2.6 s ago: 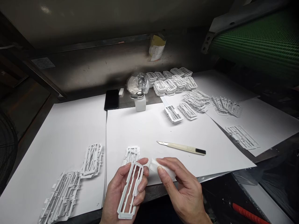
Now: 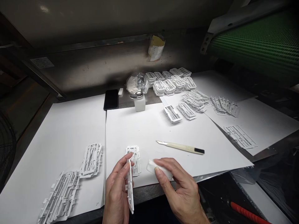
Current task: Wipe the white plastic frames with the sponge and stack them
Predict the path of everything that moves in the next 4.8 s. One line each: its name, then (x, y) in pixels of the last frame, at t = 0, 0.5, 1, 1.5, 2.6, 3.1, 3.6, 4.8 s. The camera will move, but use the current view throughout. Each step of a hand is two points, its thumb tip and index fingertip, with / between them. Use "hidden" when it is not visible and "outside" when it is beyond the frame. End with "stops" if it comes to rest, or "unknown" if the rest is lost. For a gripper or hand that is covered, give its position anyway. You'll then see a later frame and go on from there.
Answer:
white sponge: (157, 168) (159, 168) (161, 167) (162, 166) (161, 166) (161, 166) (166, 164) (164, 165)
white plastic frame: (130, 186) (129, 182) (131, 181) (141, 188) (141, 188) (141, 188) (113, 161) (113, 163)
left hand: (126, 160)/(129, 154) (128, 161)/(135, 153) (127, 159)/(136, 152) (149, 179)/(142, 155) (151, 178)/(143, 159) (150, 178)/(143, 158) (119, 147)/(114, 141) (117, 149)/(111, 143)
right hand: (158, 169)/(154, 162) (160, 170)/(155, 161) (162, 170)/(158, 162) (164, 168)/(160, 160) (162, 168)/(157, 160) (162, 169)/(157, 161) (166, 167)/(163, 159) (164, 166)/(161, 160)

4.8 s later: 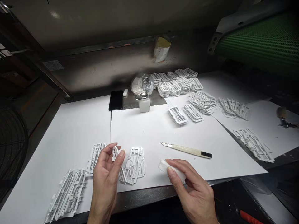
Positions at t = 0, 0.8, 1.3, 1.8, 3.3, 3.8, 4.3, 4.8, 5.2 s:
white sponge: (170, 168) (173, 169) (176, 167) (161, 179) (150, 202) (151, 165) (158, 174) (162, 197) (185, 180)
white plastic frame: (119, 163) (126, 129) (124, 135) stops
white plastic frame: hidden hidden (132, 169) (136, 183) (136, 181) (139, 187) (140, 184) (134, 178) (146, 188)
left hand: (122, 149)/(117, 144) (132, 127)/(127, 120) (135, 156)/(128, 159) (135, 161)/(136, 162) (131, 156)/(143, 162) (134, 160)/(138, 162) (135, 159)/(140, 160) (131, 155)/(138, 157) (146, 164)/(144, 163)
right hand: (170, 169)/(167, 162) (173, 170)/(170, 163) (176, 169)/(172, 162) (163, 180)/(156, 171) (155, 205)/(145, 196) (157, 166)/(149, 158) (161, 178)/(153, 167) (167, 200)/(157, 190) (187, 181)/(182, 174)

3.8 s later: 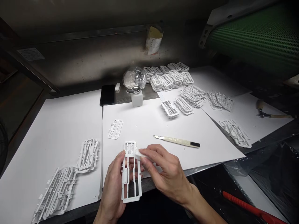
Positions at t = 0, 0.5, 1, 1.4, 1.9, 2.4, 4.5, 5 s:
white sponge: (143, 157) (149, 164) (153, 185) (175, 168) (157, 172) (148, 190) (166, 159) (166, 160)
white plastic frame: (132, 178) (132, 175) (126, 170) (138, 179) (140, 177) (137, 170) hidden (88, 153)
left hand: (126, 153)/(130, 155) (127, 152)/(133, 153) (124, 148)/(130, 150) (139, 156)/(137, 155) (138, 155)/(139, 152) (132, 151)/(136, 151) unknown
right hand: (149, 157)/(141, 150) (153, 168)/(144, 158) (158, 188)/(148, 180) (177, 169)/(172, 162) (161, 175)/(152, 165) (152, 194)/(142, 186) (164, 158)/(160, 153) (164, 160)/(160, 154)

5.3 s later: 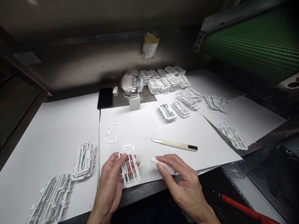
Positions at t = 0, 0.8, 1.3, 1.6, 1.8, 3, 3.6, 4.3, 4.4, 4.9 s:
white sponge: (161, 166) (147, 186) (155, 189) (140, 194) (156, 185) (147, 189) (146, 162) (146, 164) (153, 161) (152, 159)
white plastic frame: (129, 169) (132, 176) (133, 175) (133, 175) (130, 173) (134, 173) (141, 188) (141, 186) stops
left hand: (128, 153)/(126, 155) (130, 156)/(131, 153) (130, 154)/(131, 152) (131, 154)/(131, 152) (127, 153)/(128, 151) (124, 157)/(128, 155) (145, 171)/(148, 163) (145, 171)/(147, 164) (145, 170)/(147, 164) (142, 166)/(145, 161)
right hand: (160, 167)/(155, 160) (152, 188)/(141, 181) (157, 190)/(146, 184) (146, 199)/(135, 190) (159, 188)/(149, 180) (151, 192)/(141, 184) (145, 161)/(137, 156) (147, 162)/(140, 160) (150, 158)/(144, 155) (150, 158)/(145, 153)

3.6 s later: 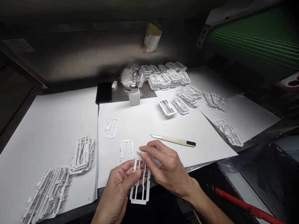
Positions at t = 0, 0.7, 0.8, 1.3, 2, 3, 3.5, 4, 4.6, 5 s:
white sponge: (146, 157) (146, 158) (152, 155) (152, 154) (154, 156) (145, 159) (154, 167) (160, 159) stops
right hand: (144, 155)/(137, 150) (146, 156)/(139, 154) (150, 152)/(143, 150) (149, 153)/(145, 148) (151, 154)/(145, 152) (150, 156)/(145, 151) (156, 170)/(147, 163) (160, 160)/(152, 153) (157, 159)/(151, 155) (156, 156)/(152, 153)

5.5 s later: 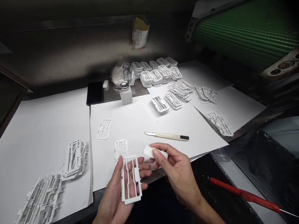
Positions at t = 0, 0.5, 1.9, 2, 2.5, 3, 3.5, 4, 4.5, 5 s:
white sponge: (154, 153) (143, 172) hidden hidden hidden hidden (171, 134) (177, 154) (179, 161) (173, 166)
bunch of white plastic frames: (220, 123) (220, 123) (220, 123) (220, 123) (224, 128) (164, 161) (151, 153) (151, 151) stops
white plastic frame: hidden hidden hidden hidden hidden hidden hidden (145, 153) (142, 169) (138, 173)
cream craft knife: (167, 136) (167, 136) (167, 136) (167, 136) (167, 136) (167, 136) (167, 128) (173, 132) stops
left hand: (126, 157)/(141, 157) (121, 156)/(135, 154) (222, 120)/(212, 117) (224, 119)/(214, 115) (234, 113)/(223, 109) (168, 147)/(154, 144) (151, 145)/(141, 135) (149, 148)/(140, 153) (141, 153)/(141, 152) (131, 155)/(143, 156)
right hand: (153, 150)/(149, 148) (144, 173)/(138, 169) unknown

